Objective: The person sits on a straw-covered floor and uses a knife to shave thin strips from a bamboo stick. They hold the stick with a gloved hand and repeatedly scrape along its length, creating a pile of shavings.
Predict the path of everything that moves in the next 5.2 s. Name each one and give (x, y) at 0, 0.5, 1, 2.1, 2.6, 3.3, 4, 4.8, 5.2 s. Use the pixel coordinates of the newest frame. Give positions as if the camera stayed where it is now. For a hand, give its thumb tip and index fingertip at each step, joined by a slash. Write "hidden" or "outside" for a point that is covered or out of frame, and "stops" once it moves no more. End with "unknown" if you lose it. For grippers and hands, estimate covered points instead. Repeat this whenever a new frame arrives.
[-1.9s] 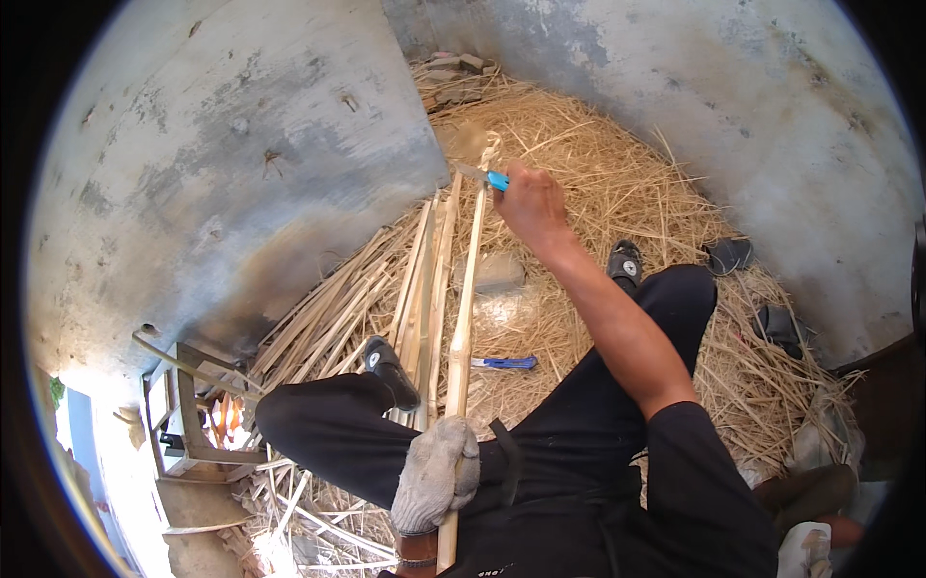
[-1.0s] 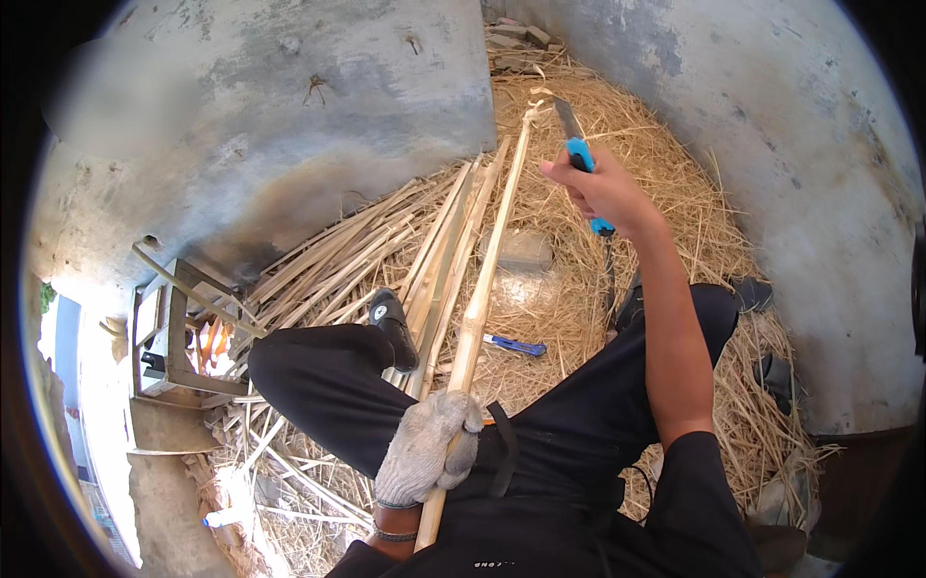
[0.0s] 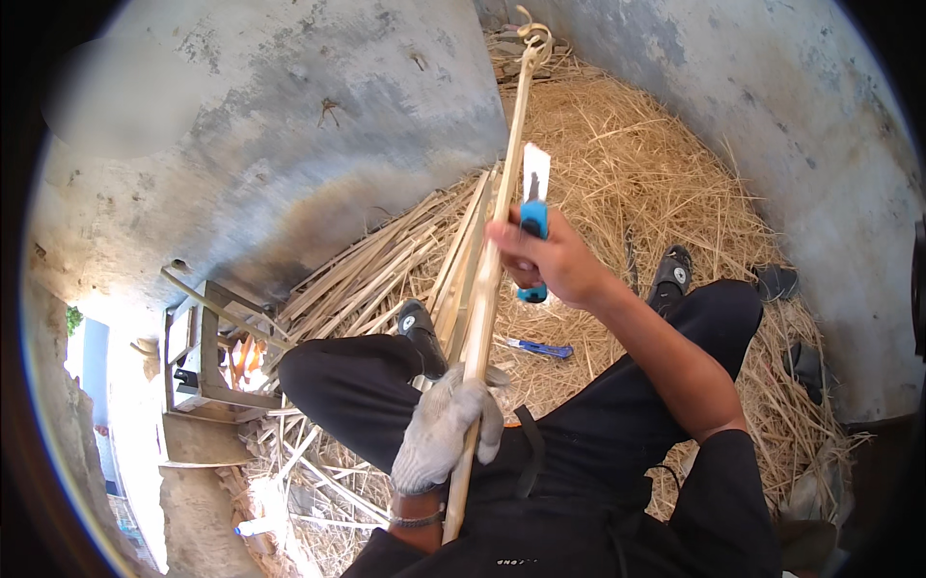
long bamboo stick: (488, 286) (498, 281) (521, 273) (495, 281) (545, 312) (495, 260) (500, 270) (524, 267) (515, 279)
light blue utility knife: (534, 221) (534, 223) (550, 236) (599, 157) (601, 136) (541, 267) (535, 243) (554, 229) (545, 239)
left hand: (487, 392)/(495, 379) (489, 428)/(489, 429) (507, 428)/(504, 439) (492, 432)/(493, 458) (507, 466)/(506, 475) (447, 388)/(489, 413) (476, 393)/(490, 432) (485, 407)/(499, 443) (476, 405)/(490, 443)
right hand: (495, 220)/(513, 249) (499, 225)/(516, 231) (544, 230)/(559, 224) (591, 165)/(600, 177) (595, 156)/(606, 172) (519, 264)/(539, 259) (554, 210)/(568, 216) (558, 216)/(566, 220) (549, 207)/(559, 216)

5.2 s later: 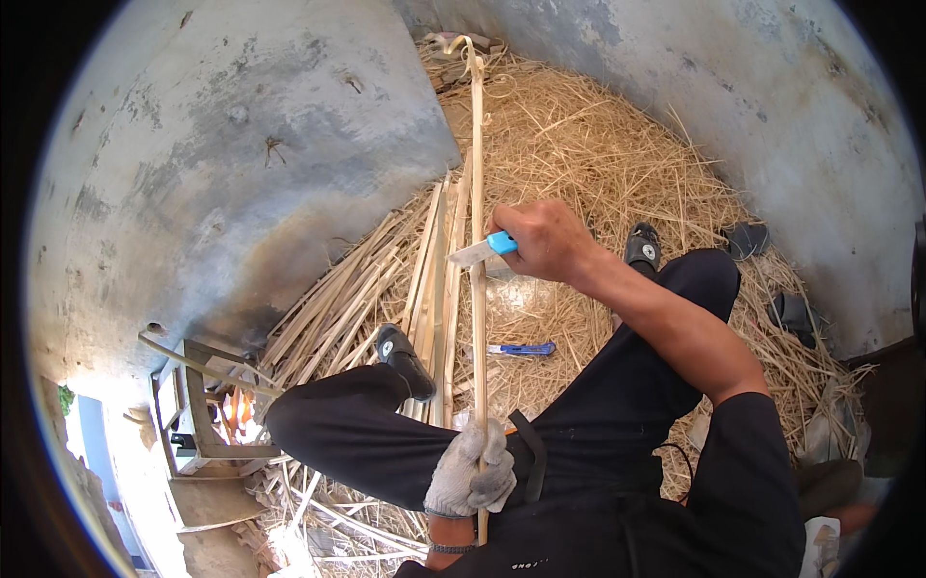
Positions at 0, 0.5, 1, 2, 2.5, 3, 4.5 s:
long bamboo stick: (479, 289) (508, 305) (485, 297) (476, 285) (473, 281) (504, 293) (466, 289)
light blue utility knife: (502, 243) (543, 116) (508, 243) (505, 241) (540, 176) (534, 134) (531, 201)
left hand: (465, 422)/(488, 456) (487, 441)/(505, 476) (481, 428)/(497, 449) (476, 442)/(489, 473) (460, 433)/(483, 470) (477, 439)/(495, 473) (459, 436)/(480, 471)
right hand: (500, 209)/(512, 217) (535, 121)/(547, 133) (499, 240)/(506, 235) (493, 229)/(505, 234) (521, 173)/(536, 193) (526, 153)/(541, 164) (515, 205)/(535, 212)

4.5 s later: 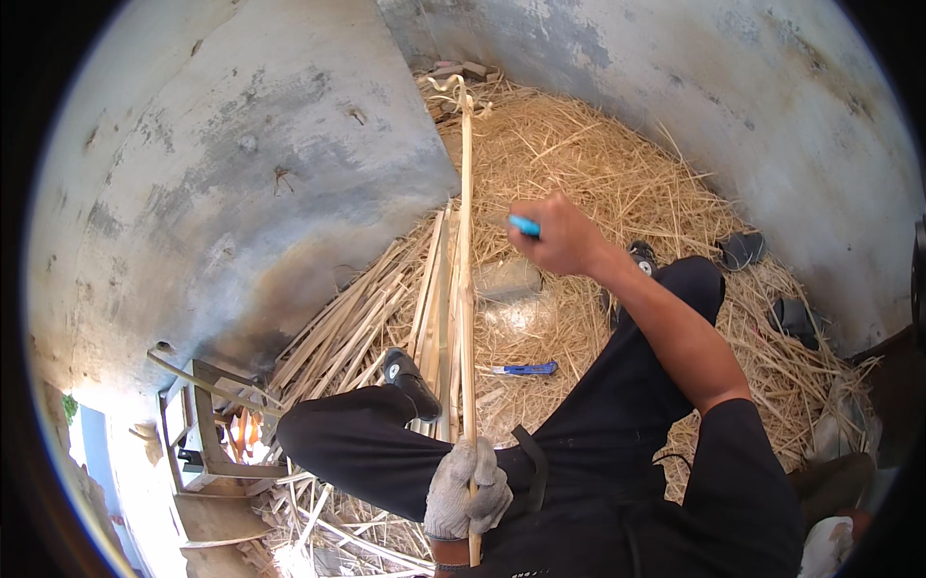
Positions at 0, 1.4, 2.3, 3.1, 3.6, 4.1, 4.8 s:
long bamboo stick: (466, 306) (489, 302) (468, 307) (465, 305) (492, 321) (462, 317) (446, 311)
light blue utility knife: (525, 225) (531, 167) (489, 265) (499, 244) (526, 143) (487, 272) (484, 251)
left hand: (461, 443)/(481, 476) (468, 451)/(489, 487) (456, 441)/(477, 476) (463, 454)/(483, 485) (479, 459)/(492, 488) (461, 449)/(481, 478) (458, 452)/(479, 481)
right hand: (510, 229)/(529, 235) (522, 174)/(533, 189) (487, 261)/(499, 261) (486, 242)/(495, 241) (507, 163)/(521, 179) (478, 266)/(490, 265) (487, 241)/(496, 240)

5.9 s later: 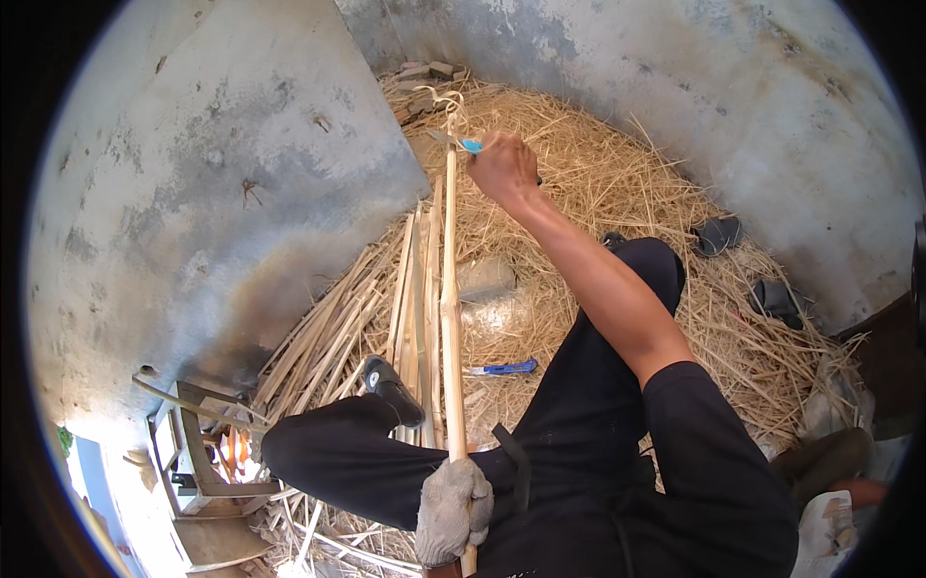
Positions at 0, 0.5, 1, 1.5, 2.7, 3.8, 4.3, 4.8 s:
long bamboo stick: (450, 318) (397, 360) (425, 355) (456, 354) (438, 391) (372, 347) (280, 294) (345, 202)
light blue utility knife: (473, 146) (467, 217) (510, 410) stops
long machete: (560, 278) (560, 278) (560, 278) (561, 281) (463, 232) (410, 210) (409, 225) (461, 218)
left hand: (467, 465)/(477, 490) (412, 440)/(437, 452) (420, 338)/(438, 320) (459, 388)/(468, 347) (465, 386)/(454, 378) (285, 267)/(327, 202) (328, 306)/(319, 285) (251, 150)/(308, 159)
right hand: (481, 161)/(486, 175) (471, 211)/(495, 215) (518, 361)/(527, 359) (592, 340)/(613, 325) (550, 309)/(560, 293) (427, 299)/(428, 282) (417, 278)/(425, 268) (499, 312)/(512, 313)

